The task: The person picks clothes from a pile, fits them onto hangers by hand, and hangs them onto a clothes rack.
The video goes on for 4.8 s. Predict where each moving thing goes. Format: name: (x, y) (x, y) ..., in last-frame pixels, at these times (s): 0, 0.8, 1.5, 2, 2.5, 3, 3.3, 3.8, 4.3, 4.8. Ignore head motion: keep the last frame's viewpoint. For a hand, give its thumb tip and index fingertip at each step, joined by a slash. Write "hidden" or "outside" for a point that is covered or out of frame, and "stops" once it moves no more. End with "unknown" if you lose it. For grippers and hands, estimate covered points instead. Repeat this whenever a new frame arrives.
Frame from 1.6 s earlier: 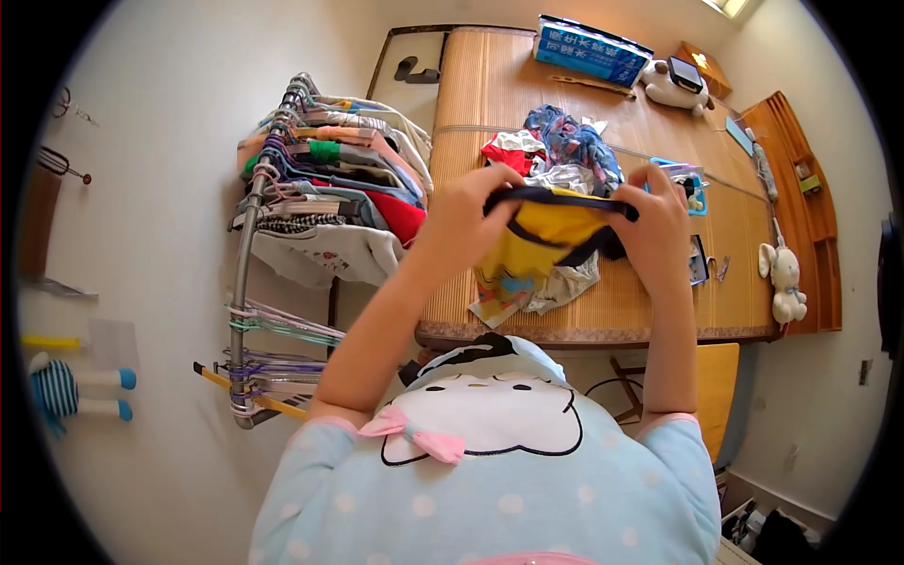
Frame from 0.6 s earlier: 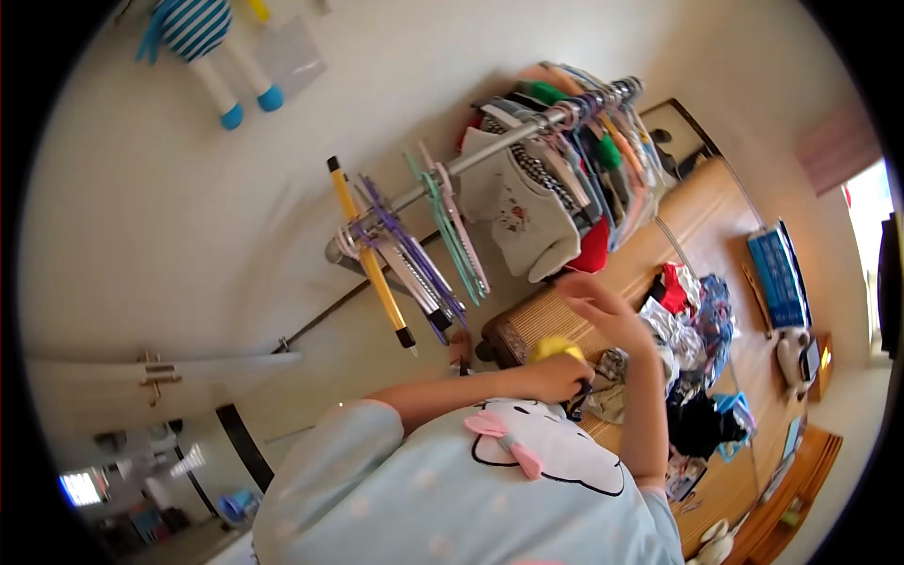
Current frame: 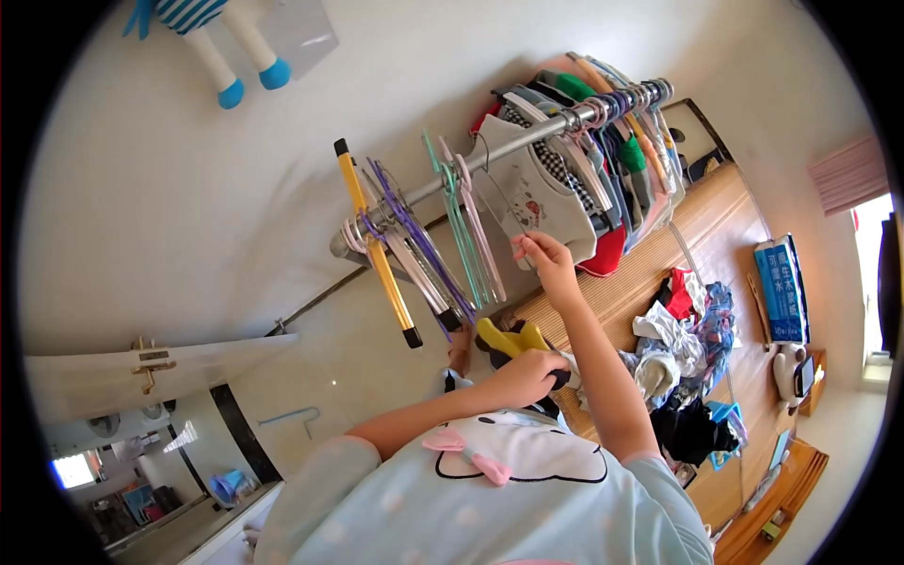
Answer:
yellow and navy child's shirt: (514, 343) (653, 355) (691, 385) (684, 403) (680, 393) (674, 388) (688, 399) (730, 429) (704, 429) (710, 399)
dark wire hanger: (501, 198) (681, 419) (691, 429) (690, 409) (705, 403) (699, 354) (704, 364) (753, 379) (746, 384) (745, 420)
left hand: (552, 377)/(566, 370) (676, 338)/(668, 335) (712, 377)/(718, 369) (715, 392)/(728, 385) (729, 410)/(743, 413) (712, 345)/(723, 345) (701, 362)/(709, 360) (748, 373)/(748, 363) (747, 389)/(746, 378) (707, 313)/(718, 306)
right hand: (525, 242)/(516, 242) (711, 490)/(702, 483) (708, 505)/(695, 496) (705, 471)/(691, 465) (694, 391)/(705, 367) (698, 427)/(709, 410) (707, 429)/(720, 412) (763, 459)/(781, 444) (741, 423)/(749, 413) (739, 443)/(747, 439)

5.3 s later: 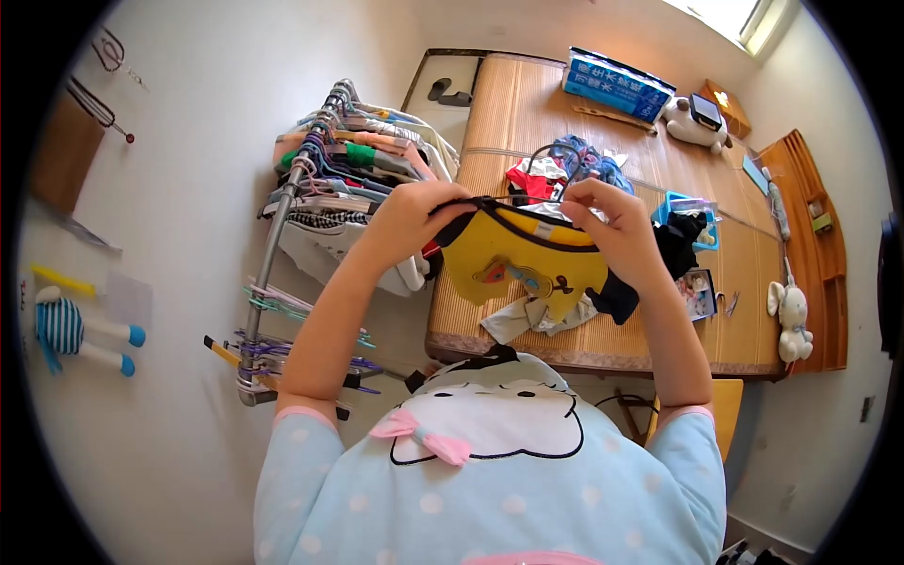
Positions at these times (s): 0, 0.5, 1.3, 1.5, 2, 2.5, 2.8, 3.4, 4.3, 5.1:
yellow and navy child's shirt: (520, 263) (434, 271) (334, 256) (341, 258) (350, 278) (345, 269) (334, 258) (361, 252) (353, 256) (353, 256)
dark wire hanger: (544, 205) (403, 239) (312, 232) (318, 227) (309, 245) (308, 229) (310, 226) (345, 220) hidden hidden
khaki child's trousers: (537, 315) (537, 315) (537, 315) (537, 315) (537, 315) (537, 315) (537, 315) (560, 274) (607, 217) (597, 219)
left hand: (460, 206)/(462, 184) (382, 258)/(342, 221) (339, 225)/(323, 235) (337, 229)/(318, 227) (286, 264)/(285, 263) (324, 265)/(297, 258) (343, 234)/(308, 227) (341, 194)/(294, 213) (576, 267)/(562, 223) (539, 225)/(541, 203)
right hand: (565, 214)/(567, 203) (461, 250)/(458, 241) (339, 228)/(333, 225) (345, 219)/(339, 216) (339, 232)/(336, 235) (337, 226)/(335, 223) (338, 222)/(337, 218) (557, 315)/(558, 308) (644, 236)/(636, 218) (735, 214)/(730, 200)

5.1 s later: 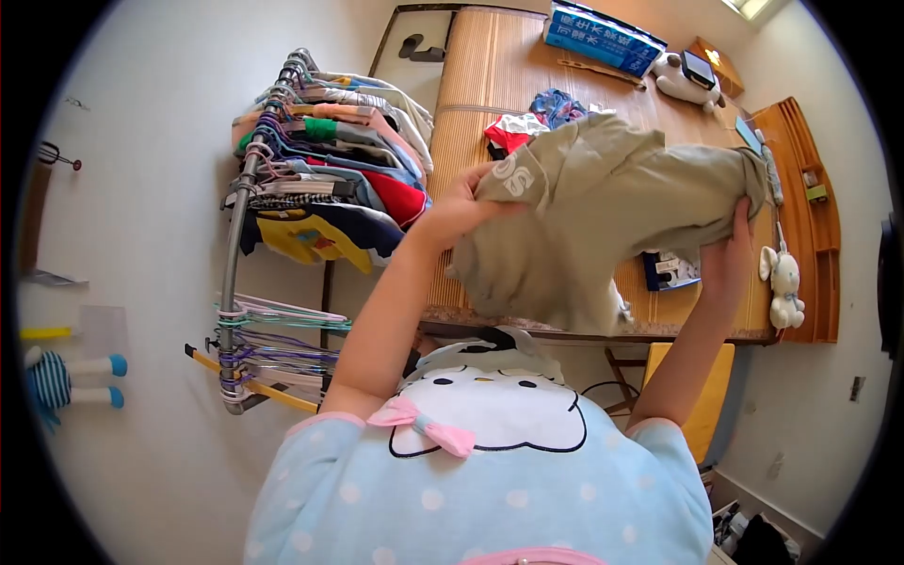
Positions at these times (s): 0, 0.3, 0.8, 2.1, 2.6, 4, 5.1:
khaki child's trousers: (593, 205) (599, 202) (557, 278) (539, 263) (592, 197) (425, 345) (430, 338)
pink plastic hanger: (282, 305) (282, 305) (282, 305) (282, 305) (282, 305) (282, 305) (364, 207)
left hand: (524, 209)/(526, 180) (500, 207)/(503, 191) (520, 274)/(538, 238) (456, 181)/(459, 151) (424, 65)/(524, 15) (454, 332)/(466, 324) (433, 331)/(430, 316)
right hand: (748, 203)/(741, 183) (752, 216)/(771, 190) (629, 233)/(621, 214) (686, 186)/(685, 163) (787, 175)/(787, 151) (353, 297)/(343, 284) (459, 232)/(447, 228)

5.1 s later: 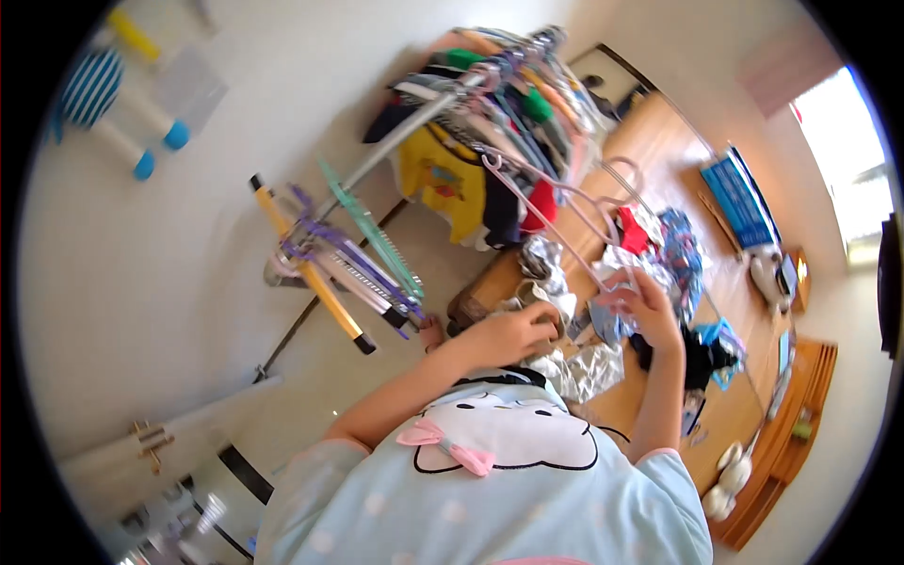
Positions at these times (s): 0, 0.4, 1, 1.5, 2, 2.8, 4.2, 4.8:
khaki child's trousers: (568, 360) (637, 363) (662, 399) (645, 397) (655, 403) (700, 409) (472, 235) (475, 227)
pink plastic hanger: (558, 209) (703, 378) (735, 421) (736, 434) (686, 376) (753, 384) (425, 148) (430, 151)
left hand: (546, 349)/(553, 336) (618, 333)/(639, 329) (664, 388)/(690, 396) (679, 398)/(723, 392) (640, 348)/(678, 349) (719, 342)/(760, 342) (471, 229)/(422, 184) (474, 175)/(407, 165)
right hand: (622, 292)/(613, 281) (735, 457)/(720, 434) (751, 451)/(727, 430) (640, 378)/(648, 338) (698, 436)/(694, 423) (738, 422)/(746, 417) (449, 172)/(457, 167) (484, 237)/(496, 203)

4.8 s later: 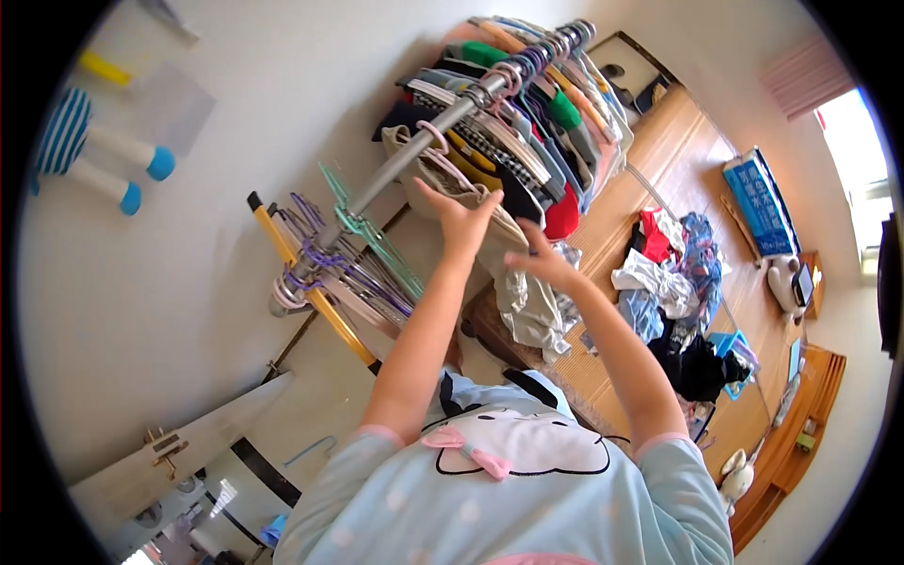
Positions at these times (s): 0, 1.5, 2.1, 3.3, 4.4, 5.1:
khaki child's trousers: (494, 247) (484, 200) stops
pink plastic hanger: (445, 162) (469, 136) stops
gray and white plaid shirt: (565, 282) (553, 292) (637, 340) (708, 394) (690, 369) (665, 358)
left hand: (495, 193)/(420, 179) (512, 200)/(455, 173) (632, 297)/(646, 309) (722, 341)/(734, 330) (700, 240)/(704, 228) (651, 302)/(656, 298)
right hand: (504, 259)/(517, 218) (543, 313)/(557, 302) (654, 392)/(667, 354) (717, 450)/(740, 450) (751, 428)/(767, 403) (728, 386)/(720, 370)

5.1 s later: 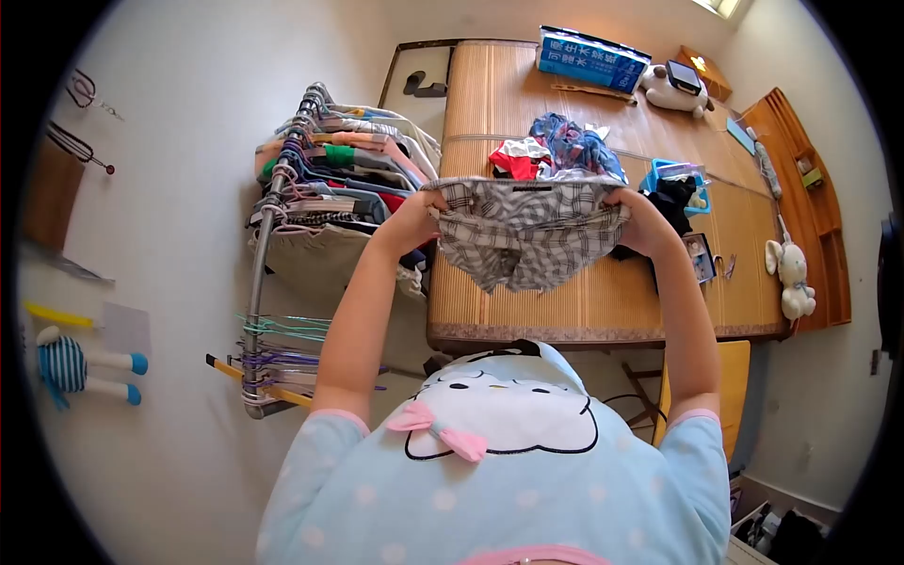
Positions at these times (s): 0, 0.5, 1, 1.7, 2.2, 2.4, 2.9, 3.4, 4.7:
gray and white plaid shirt: (525, 233) (527, 219) (494, 211) (482, 225) (492, 232) (458, 284) (386, 373) (386, 363) (420, 224)
silver wire hanger: hidden hidden hidden hidden hidden (339, 318) (339, 318) (313, 301) (556, 244)
left hand: (447, 210)/(461, 203) (429, 167)/(435, 137) (413, 174)/(390, 136) (391, 212)/(384, 177) (451, 248)/(462, 236) (453, 278)/(458, 270) (405, 348)/(410, 346) (394, 348)/(401, 345) (396, 218)/(409, 196)
right hand: (606, 196)/(594, 194) (636, 189)/(642, 164) (601, 213)/(593, 200) (580, 231)/(615, 155) (550, 231)/(584, 172) (472, 229)/(466, 209) (321, 335)/(317, 324) (314, 311)/(314, 308) (650, 249)/(644, 227)

